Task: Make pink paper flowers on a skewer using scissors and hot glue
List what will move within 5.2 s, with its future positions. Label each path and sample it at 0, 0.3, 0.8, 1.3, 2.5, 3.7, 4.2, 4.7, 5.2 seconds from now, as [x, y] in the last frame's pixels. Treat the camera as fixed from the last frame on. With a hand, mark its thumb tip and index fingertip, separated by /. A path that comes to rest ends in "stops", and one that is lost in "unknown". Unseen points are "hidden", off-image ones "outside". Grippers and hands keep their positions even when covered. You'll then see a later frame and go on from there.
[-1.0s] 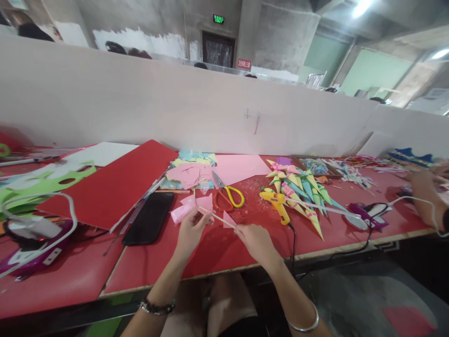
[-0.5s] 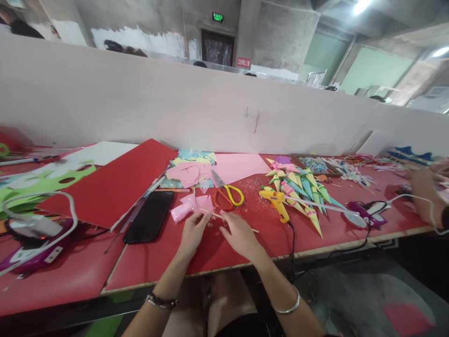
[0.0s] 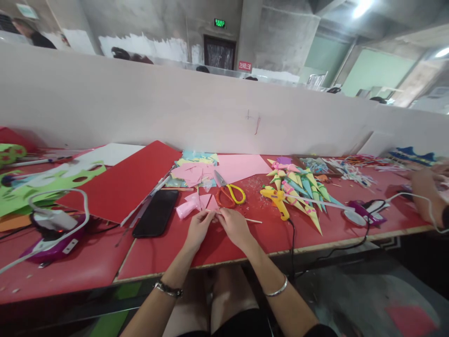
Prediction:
wooden skewer: [236, 217] [238, 218] [239, 219] [237, 219] [245, 221] [246, 213] [247, 216] [245, 219] [249, 218]
pink paper petal: [213, 206] [214, 207] [215, 209] [215, 209] [215, 211] [213, 212] [211, 211] [214, 214] [215, 222]
left hand: [216, 211]/[217, 218] [217, 211]/[217, 220] [215, 212]/[217, 220] [218, 213]/[219, 223] [217, 212]/[217, 219] [214, 212]/[210, 215] [213, 212]/[210, 218] [215, 213]/[211, 221] [228, 224]/[227, 239]
right hand: [219, 216]/[217, 216] [220, 216]/[219, 218] [220, 215]/[223, 227] [221, 217]/[222, 227] [220, 216]/[224, 225] [225, 217]/[219, 212] [221, 218]/[222, 219] [221, 217]/[224, 229] [224, 228]/[229, 236]

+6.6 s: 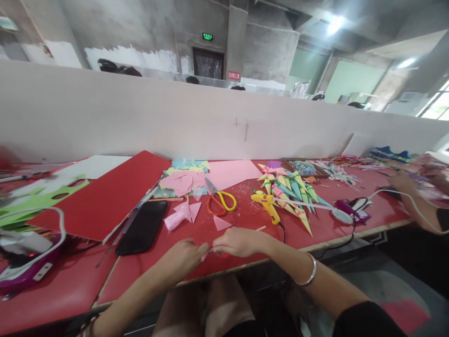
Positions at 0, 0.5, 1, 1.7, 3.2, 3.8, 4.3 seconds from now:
wooden skewer: [240, 237] [243, 225] [243, 230] [243, 238] [230, 222] [244, 230] [244, 235]
pink paper petal: [210, 249] [207, 240] [214, 247] [208, 241] [217, 217] [212, 221] [212, 222]
left hand: [205, 252]/[203, 259] [210, 237]/[206, 260] [206, 248]/[210, 249] [209, 244]/[202, 249] [211, 237]/[210, 232] [210, 221]/[209, 231] [212, 222]/[211, 228]
right hand: [213, 252]/[218, 257] [215, 240]/[215, 241] [214, 250]/[222, 265] [211, 244]/[216, 250] [221, 223]/[219, 224] [220, 226]/[218, 217] [216, 234]/[216, 217]

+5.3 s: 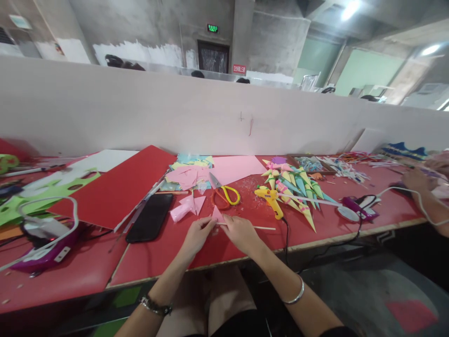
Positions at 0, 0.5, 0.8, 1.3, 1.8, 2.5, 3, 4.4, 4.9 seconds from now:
pink paper petal: [217, 216] [215, 217] [211, 220] [209, 220] [203, 220] stops
pink paper petal: hidden hidden hidden hidden [214, 224] [213, 227] [210, 225] [214, 235] [215, 229]
left hand: [221, 219]/[220, 228] [219, 219]/[215, 229] [217, 226]/[210, 240] [216, 227]/[206, 238] [218, 228]/[210, 241] [219, 231]/[210, 248] [212, 220]/[211, 241] [216, 235]/[213, 241] [215, 229]/[210, 239]
right hand: [223, 226]/[223, 219] [221, 225]/[224, 229] [219, 230]/[223, 232] [218, 233]/[222, 232] [219, 232]/[224, 239] [220, 233]/[221, 242] [217, 231]/[217, 233] [217, 236]/[222, 239] [219, 232]/[221, 235]

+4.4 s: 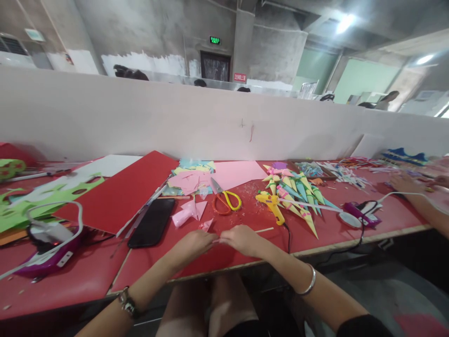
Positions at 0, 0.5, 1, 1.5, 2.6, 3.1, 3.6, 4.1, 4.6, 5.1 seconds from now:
wooden skewer: [247, 233] [250, 233] [248, 235] [222, 242] [226, 188] [218, 187] stops
pink paper petal: [216, 241] [217, 234] [216, 237] [216, 242] [202, 204] [211, 193] stops
left hand: [217, 241]/[215, 247] [217, 234]/[211, 244] [214, 237]/[210, 242] [210, 239]/[213, 240] [199, 211]/[201, 215] [212, 199]/[217, 196] [209, 201]/[216, 195] [206, 201]/[214, 201] [207, 196]/[215, 199] [211, 199]/[215, 199]
right hand: [219, 242]/[223, 245] [220, 238]/[222, 240] [218, 239]/[222, 247] [218, 241]/[220, 253] [223, 198]/[222, 183] [218, 195]/[218, 194] [212, 200]/[208, 199] [215, 200]/[211, 202] [219, 201]/[215, 201] [220, 201]/[216, 200]

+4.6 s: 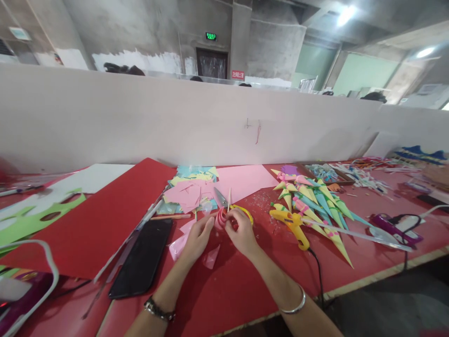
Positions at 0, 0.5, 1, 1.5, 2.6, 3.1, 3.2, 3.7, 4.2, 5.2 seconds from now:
pink paper petal: [211, 257] [211, 257] [211, 257] [211, 257] [215, 254] [219, 255] [222, 255] [228, 267] [230, 261] [227, 277]
pink paper petal: [221, 218] [222, 218] [219, 218] [222, 223] [240, 245] [249, 245] stops
left hand: [215, 218]/[223, 218] [220, 221]/[224, 220] [217, 223]/[220, 216] [219, 230]/[224, 217] [215, 254]/[211, 256] [209, 257]/[214, 249] [215, 260]/[218, 252] [220, 276]/[227, 265] [226, 277]/[231, 264] [220, 271]/[229, 264]
right hand: [229, 222]/[224, 223] [230, 222]/[225, 222] [227, 220]/[220, 221] [232, 220]/[227, 223] [250, 243]/[245, 244] [257, 256]/[251, 253] [245, 266]/[242, 267] [228, 273]/[224, 269] [229, 278]/[228, 279] [236, 282]/[231, 283]

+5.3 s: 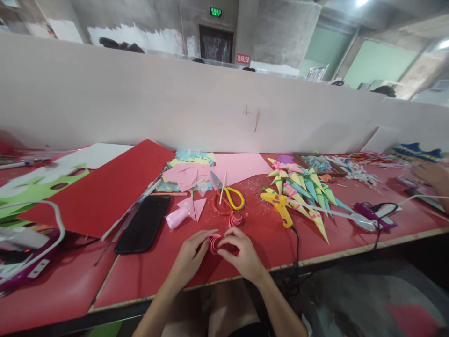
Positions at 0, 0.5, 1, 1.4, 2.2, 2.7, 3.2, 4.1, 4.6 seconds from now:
pink paper petal: [215, 243] [219, 242] [219, 243] [221, 246] [236, 241] [246, 233] [246, 234] [228, 235] [229, 236]
pink paper petal: [236, 219] [236, 219] [236, 219] [236, 219] [236, 219] [236, 219] [235, 217] [207, 227] [210, 230]
left hand: [208, 239]/[219, 236] [211, 241]/[220, 233] [215, 246]/[219, 234] [216, 252]/[220, 234] [216, 246]/[221, 233] [230, 225]/[226, 212] [227, 223]/[229, 218] [199, 228]/[203, 227] [199, 229]/[203, 234]
right hand: [219, 250]/[216, 248] [227, 243]/[222, 244] [230, 243]/[224, 244] [233, 245]/[226, 242] [243, 241]/[237, 239] [253, 233]/[248, 232] [251, 234]/[246, 234] [238, 232]/[231, 230] [285, 221]/[292, 214]

